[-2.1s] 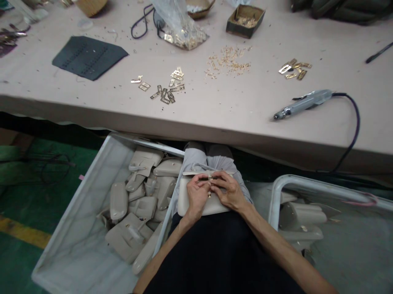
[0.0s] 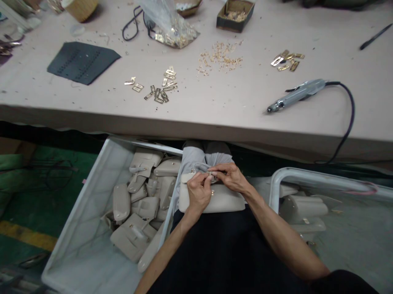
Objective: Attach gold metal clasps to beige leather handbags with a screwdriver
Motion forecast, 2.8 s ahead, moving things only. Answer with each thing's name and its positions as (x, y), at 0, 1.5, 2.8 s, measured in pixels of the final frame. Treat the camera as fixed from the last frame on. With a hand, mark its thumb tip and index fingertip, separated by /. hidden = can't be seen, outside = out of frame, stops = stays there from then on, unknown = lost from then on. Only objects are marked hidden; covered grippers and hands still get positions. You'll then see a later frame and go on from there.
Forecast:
left hand: (212, 176)/(214, 179) (215, 175)/(213, 169) (213, 179)/(210, 177)

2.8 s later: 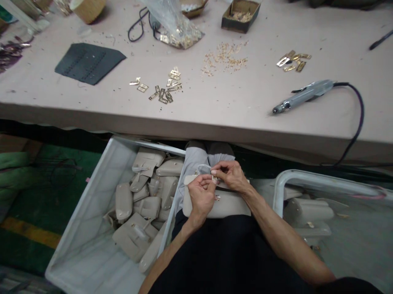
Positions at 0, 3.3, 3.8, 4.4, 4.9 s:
beige leather handbag: (217, 200) hidden hidden (214, 190) (213, 194)
right hand: (211, 172)/(211, 173) (180, 89)/(179, 83) (198, 94)/(193, 96) (203, 104)/(197, 102) (201, 106)/(198, 104)

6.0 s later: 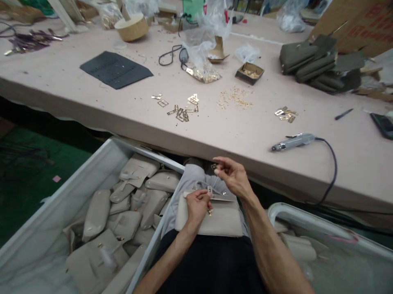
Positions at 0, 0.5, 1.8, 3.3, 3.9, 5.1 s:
gold metal clasp plate: (214, 167) (213, 190) stops
right hand: (217, 170)/(215, 161) (213, 186)/(213, 186) (214, 187)/(211, 186) (219, 193)/(214, 190) stops

